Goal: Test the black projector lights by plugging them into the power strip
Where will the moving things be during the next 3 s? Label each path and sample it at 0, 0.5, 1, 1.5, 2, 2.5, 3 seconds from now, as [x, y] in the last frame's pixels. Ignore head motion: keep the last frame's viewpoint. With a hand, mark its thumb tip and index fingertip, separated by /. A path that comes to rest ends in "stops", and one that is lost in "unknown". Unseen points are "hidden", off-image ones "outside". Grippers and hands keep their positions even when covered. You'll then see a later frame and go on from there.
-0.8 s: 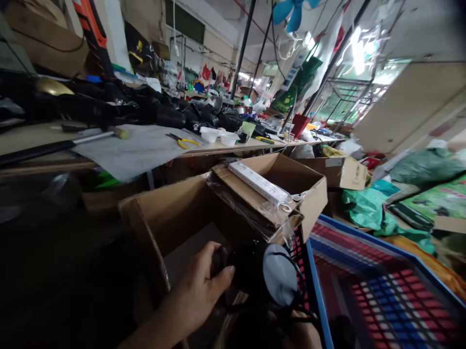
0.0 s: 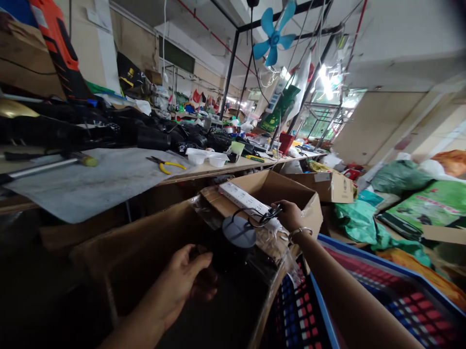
black projector light with cord: [233, 245] [232, 232] [229, 235] [230, 236] [232, 237] stops
left hand: [213, 253]/[208, 254] [211, 247]/[206, 245] stops

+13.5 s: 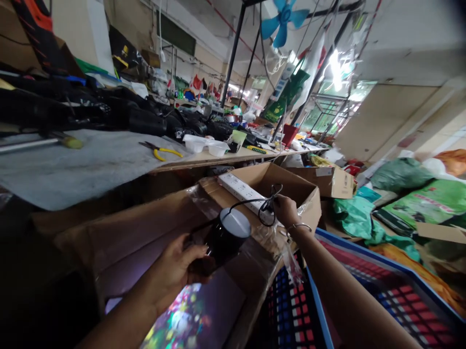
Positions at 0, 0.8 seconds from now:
black projector light with cord: [226, 238] [236, 230]

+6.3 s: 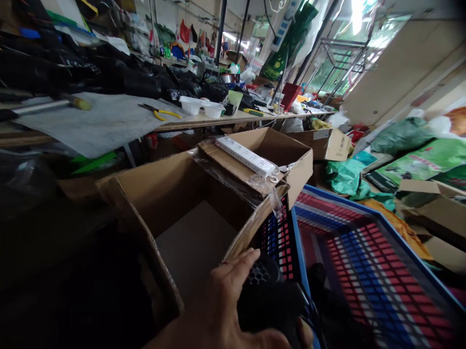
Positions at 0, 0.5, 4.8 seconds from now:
left hand: [285, 346]/[252, 248] [258, 335]/[266, 288] [234, 231]/[225, 217]

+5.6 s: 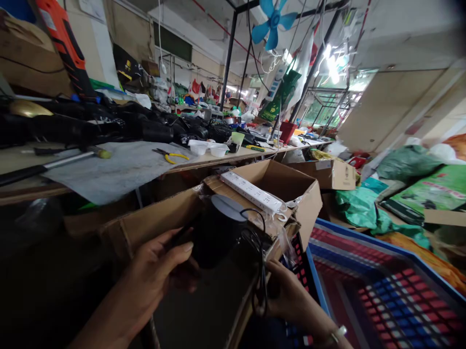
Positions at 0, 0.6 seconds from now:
black projector light with cord: [218, 233] [216, 222]
left hand: [197, 244]/[197, 235] [198, 228]/[196, 221]
right hand: [258, 295]/[256, 274] [279, 196]/[276, 196]

